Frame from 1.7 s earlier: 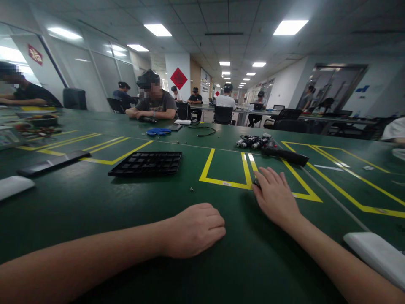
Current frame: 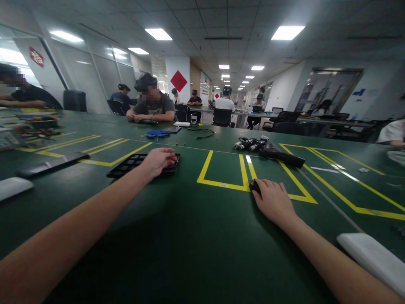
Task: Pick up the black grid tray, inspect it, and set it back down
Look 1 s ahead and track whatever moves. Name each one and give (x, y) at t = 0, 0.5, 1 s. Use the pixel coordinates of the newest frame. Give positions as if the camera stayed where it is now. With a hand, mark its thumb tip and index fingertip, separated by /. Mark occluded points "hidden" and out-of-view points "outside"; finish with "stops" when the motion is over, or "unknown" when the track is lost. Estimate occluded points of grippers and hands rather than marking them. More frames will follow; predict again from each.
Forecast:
black grid tray: (140, 165) (148, 164) (168, 162)

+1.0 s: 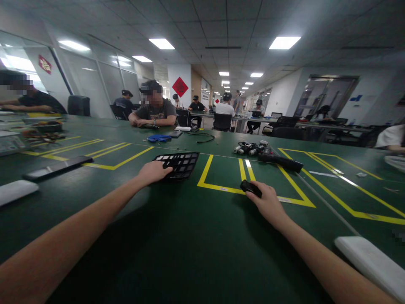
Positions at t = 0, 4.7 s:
black handheld barcode scanner: (256, 190) (272, 191)
right hand: (249, 192)/(250, 182) (262, 190)/(266, 181)

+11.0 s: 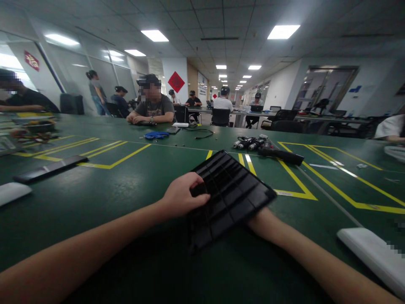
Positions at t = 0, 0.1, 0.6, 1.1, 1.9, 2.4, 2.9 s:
black grid tray: (228, 198) (192, 168) (146, 166) (143, 165) (143, 165) (143, 165) hidden
black handheld barcode scanner: hidden (253, 186) (269, 186) stops
left hand: (206, 195)/(201, 188) (185, 171)/(176, 172) (151, 159)/(146, 162) (198, 187)/(205, 181) (197, 188)/(190, 187) unknown
right hand: (233, 202)/(230, 189) (249, 191)/(244, 178) (259, 186)/(263, 174) (214, 234)/(214, 206) (257, 188)/(259, 179) (258, 188)/(259, 179) (260, 187)/(264, 178)

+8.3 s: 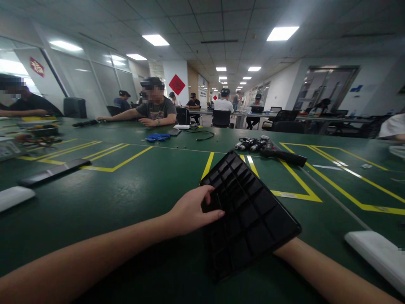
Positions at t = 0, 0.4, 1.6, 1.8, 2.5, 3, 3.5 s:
black grid tray: (246, 215) (219, 187) (153, 167) stops
left hand: (221, 215)/(218, 193) (203, 188)/(198, 179) (204, 193)/(212, 187) (233, 278)/(247, 237) (207, 197)/(205, 198) (157, 160)/(151, 161) (158, 168)/(147, 172)

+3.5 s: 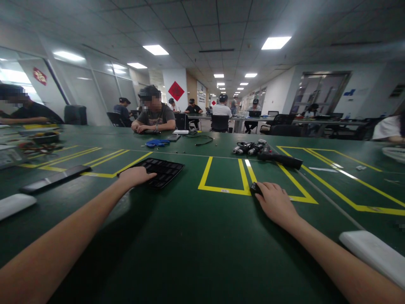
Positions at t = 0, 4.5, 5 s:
black grid tray: (154, 172) (147, 172) (145, 173)
left hand: (158, 173)/(147, 177) (152, 173)/(142, 179) (188, 192)/(202, 187)
right hand: (257, 193)/(256, 184) (259, 191)/(260, 176) (215, 228)/(215, 205)

